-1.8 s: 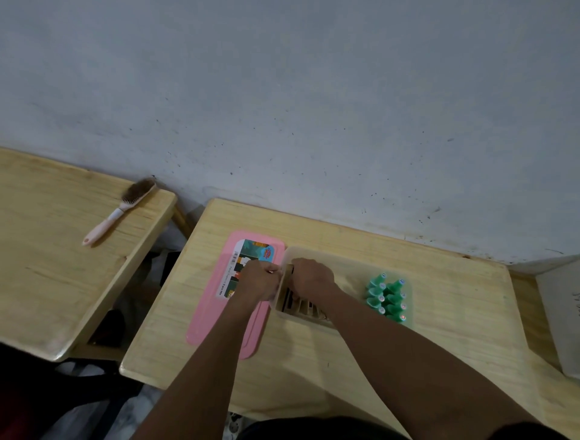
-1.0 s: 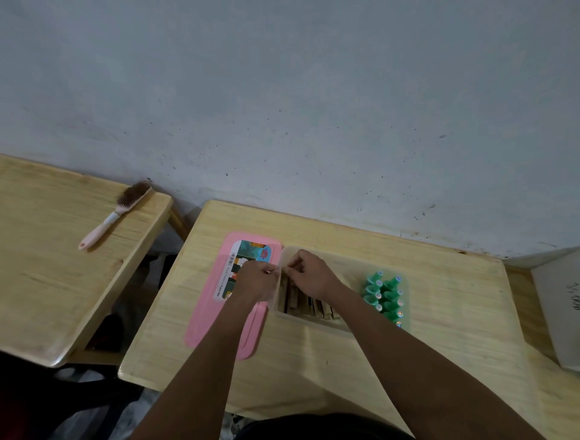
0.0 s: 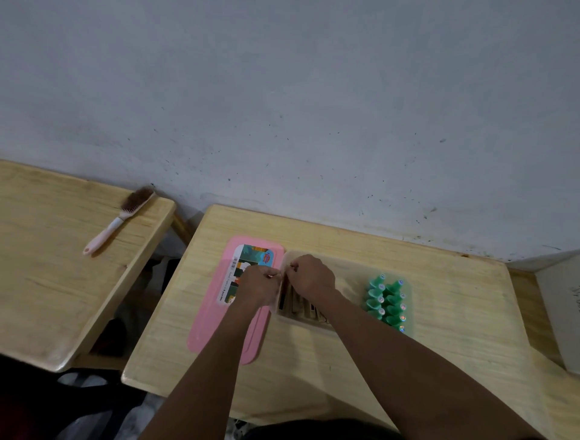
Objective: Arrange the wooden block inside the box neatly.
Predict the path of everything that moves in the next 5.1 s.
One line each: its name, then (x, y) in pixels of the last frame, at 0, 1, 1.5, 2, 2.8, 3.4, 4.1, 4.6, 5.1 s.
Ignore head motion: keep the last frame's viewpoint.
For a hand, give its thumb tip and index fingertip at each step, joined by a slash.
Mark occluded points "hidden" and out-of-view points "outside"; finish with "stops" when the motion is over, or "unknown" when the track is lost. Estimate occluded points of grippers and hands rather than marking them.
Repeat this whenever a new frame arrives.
right hand: (291, 265)/(293, 275) (315, 282)/(304, 290) (305, 291)/(301, 305) (296, 287)/(295, 304) (288, 294)/(288, 303) (306, 279)/(307, 278) (297, 277)/(300, 276) (305, 262)/(304, 269) (304, 262)/(322, 273)

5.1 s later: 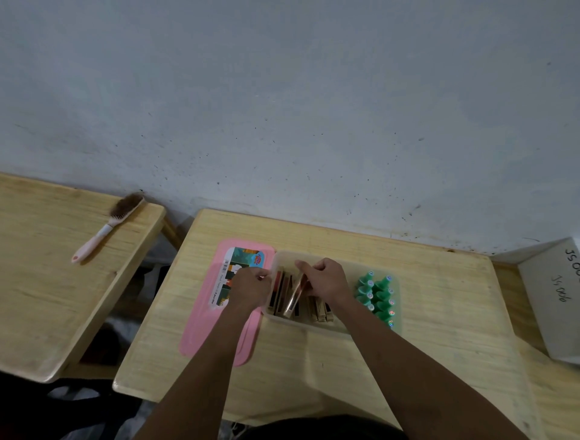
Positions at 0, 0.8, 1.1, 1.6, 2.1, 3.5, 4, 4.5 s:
right hand: (294, 261)/(312, 272) (282, 277)/(288, 287) (287, 277)/(295, 291) (302, 279)/(298, 283) (312, 285)/(305, 285) (291, 299)/(289, 296) (293, 302)/(285, 297) (327, 298)/(326, 288)

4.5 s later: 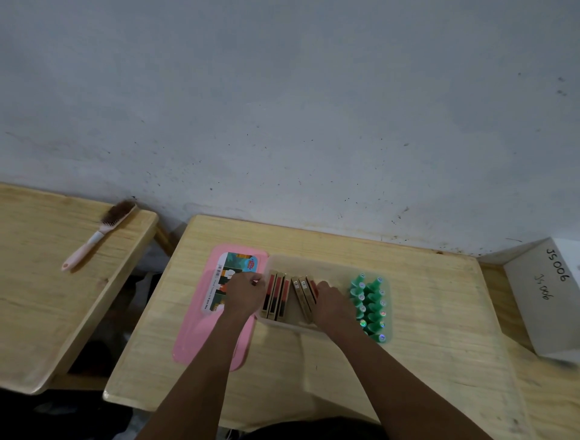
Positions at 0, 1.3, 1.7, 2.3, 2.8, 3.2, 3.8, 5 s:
wooden block with red and black strip: (314, 294) (296, 296) (293, 299) stops
wooden block with red and black strip: hidden hidden hidden (311, 297) (313, 295) (301, 298) stops
right hand: (320, 301)/(319, 290) (295, 310)/(301, 313) (295, 308)/(296, 304) (313, 301)/(317, 288) (315, 291)/(310, 297) (291, 303)/(292, 299) (299, 293)/(303, 294) (305, 306)/(299, 307)

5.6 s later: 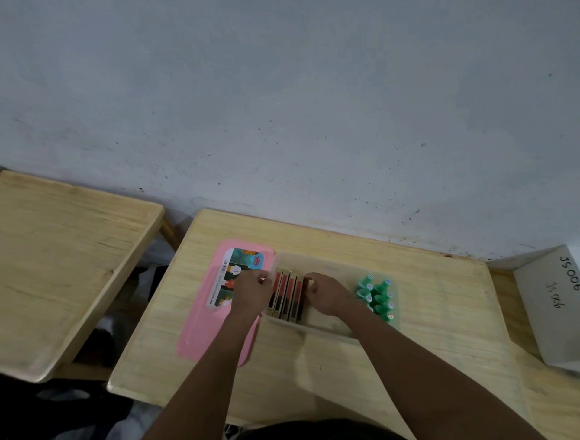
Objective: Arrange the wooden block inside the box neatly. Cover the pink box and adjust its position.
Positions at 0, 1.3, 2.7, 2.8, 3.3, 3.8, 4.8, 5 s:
pink lid with picture label: (227, 300) (232, 303) (324, 268) (337, 281) (333, 296) stops
clear plastic box: (332, 298) (332, 304) (331, 320) (331, 320) (331, 312) (330, 309) stops
wooden block with red and black strip: (301, 298) (308, 323) (308, 323) (308, 323) hidden hidden hidden hidden
left hand: (268, 276)/(266, 271) (228, 319)/(201, 316) (265, 255)/(270, 249) (264, 252)/(271, 250) (268, 273)/(269, 276) (276, 277)/(274, 279) (295, 276)/(292, 256) (293, 277)/(292, 257)
right hand: (308, 288)/(303, 277) (294, 323)/(292, 320) (391, 276)/(399, 268) (405, 279)/(412, 270) (385, 290)/(390, 295) (386, 296)/(391, 283) (369, 286)/(372, 270) (370, 287)/(373, 269)

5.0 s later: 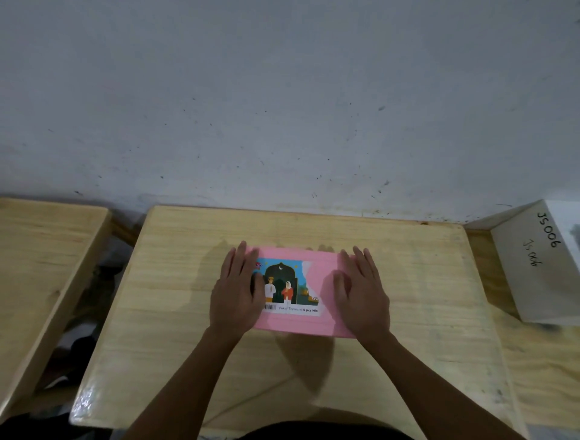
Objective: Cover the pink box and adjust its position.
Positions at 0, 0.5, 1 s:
pink lid with picture label: (299, 291) (303, 290) (318, 233)
clear plastic box: (299, 300) (303, 300) (318, 240)
left hand: (257, 274)/(255, 250) (231, 266)/(241, 287) (254, 215)/(261, 234)
right hand: (341, 273)/(344, 253) (364, 283)/(357, 271) (371, 229)/(368, 215)

